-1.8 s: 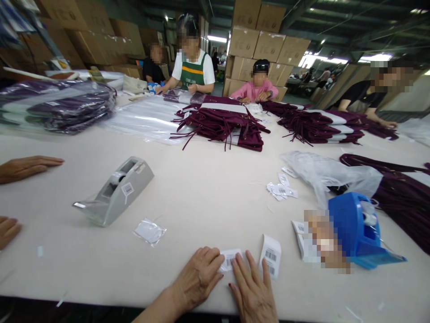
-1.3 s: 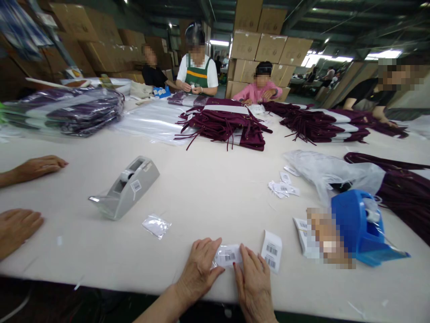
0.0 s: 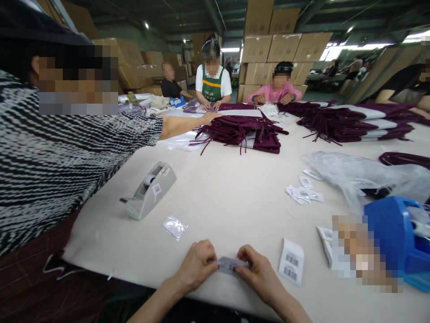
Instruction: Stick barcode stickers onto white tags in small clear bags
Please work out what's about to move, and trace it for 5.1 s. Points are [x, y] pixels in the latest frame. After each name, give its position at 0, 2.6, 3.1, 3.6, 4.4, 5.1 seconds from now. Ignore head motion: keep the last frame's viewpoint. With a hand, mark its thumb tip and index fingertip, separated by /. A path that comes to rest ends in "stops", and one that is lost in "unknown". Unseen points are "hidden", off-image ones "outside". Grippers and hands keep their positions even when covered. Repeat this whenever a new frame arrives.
white tag in clear bag: [175, 227] [180, 228] [193, 228] [241, 265] [249, 266] [253, 260]
left hand: [214, 264]/[215, 268] [178, 217]/[181, 218] [201, 206]/[198, 209] outside [251, 272]/[244, 284] [248, 262]/[245, 269]

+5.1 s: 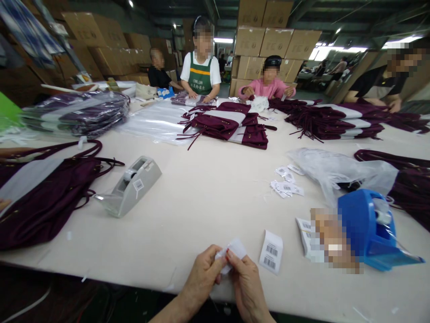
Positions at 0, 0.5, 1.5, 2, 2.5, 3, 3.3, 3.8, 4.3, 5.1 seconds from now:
barcode sticker sheet: [271, 251] [271, 251] [272, 249] [243, 276] [249, 265] [249, 265] [257, 263] [277, 246] stops
barcode sticker: hidden hidden hidden hidden hidden hidden hidden [290, 300] [258, 291] [238, 254]
left hand: [229, 255]/[227, 262] [222, 252]/[220, 265] [219, 261]/[223, 256] [243, 281]/[245, 253] [252, 274]/[251, 279] [259, 269]/[251, 280] [263, 267]/[259, 274] [259, 238]/[263, 232] [258, 275]/[254, 276] [222, 263]/[225, 269]
right hand: [229, 250]/[226, 254] [240, 248]/[236, 258] [268, 247]/[280, 241] [249, 276]/[242, 257] [252, 276]/[251, 256] [258, 273]/[249, 262] [270, 257]/[259, 251] outside/[305, 257] [265, 295]/[256, 245] [241, 248]/[247, 258]

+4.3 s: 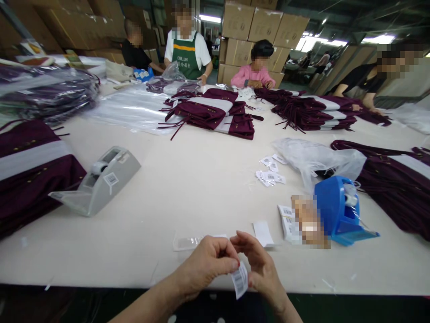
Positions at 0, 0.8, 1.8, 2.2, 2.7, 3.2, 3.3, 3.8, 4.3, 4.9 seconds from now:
white tag in clear bag: [200, 241] [210, 245] [209, 245] [211, 244] [210, 244] [210, 248] [205, 247] [203, 248] [206, 248] [214, 252]
barcode sticker: [240, 279] [223, 243] [217, 245] [218, 246] [217, 245] [216, 248] [212, 247] [205, 250] [208, 247] [219, 249]
left hand: [241, 264]/[237, 265] [207, 254]/[210, 259] [205, 255]/[214, 252] [204, 255]/[214, 251] [204, 255]/[210, 256] [202, 256]/[202, 233] [202, 255]/[203, 234] [207, 255]/[205, 234] [201, 254]/[199, 253] [215, 255]/[213, 245]
right hand: [246, 282]/[240, 234] [226, 238]/[232, 246] [220, 241]/[224, 250] [223, 244]/[224, 240] [213, 267]/[212, 246] [223, 260]/[230, 238] [215, 264]/[223, 242] [212, 249]/[214, 235] unknown

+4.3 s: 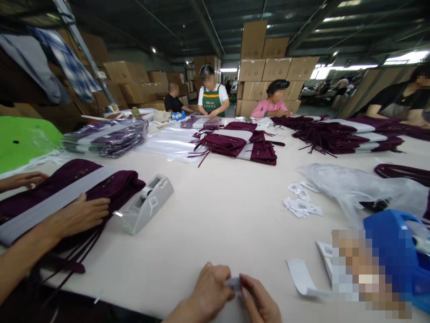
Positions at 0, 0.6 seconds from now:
white tag in clear bag: [234, 284] [244, 289]
barcode sticker: [236, 285] [250, 288]
left hand: [228, 292]/[226, 290] [245, 295]/[242, 282]

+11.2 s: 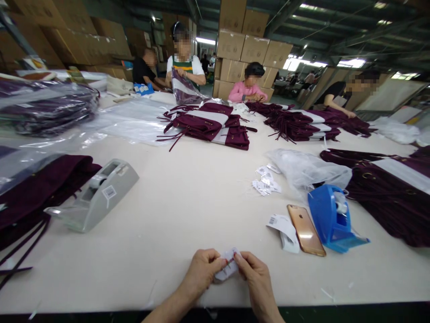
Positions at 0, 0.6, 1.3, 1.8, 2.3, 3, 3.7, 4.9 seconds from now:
barcode sticker sheet: [284, 230] [284, 230] [284, 230] [279, 225] [249, 254] [247, 289] [244, 288] [243, 283]
white tag in clear bag: [227, 265] [228, 253] [224, 263] [224, 262] [211, 257] stops
left hand: [229, 257]/[223, 269] [211, 252]/[211, 256] unknown
right hand: [235, 255]/[232, 263] [236, 254]/[235, 253] [251, 258]/[240, 257] [276, 229]/[280, 214] [250, 265]/[264, 243] [251, 281]/[244, 269] [250, 275]/[241, 272] [253, 283]/[247, 269]

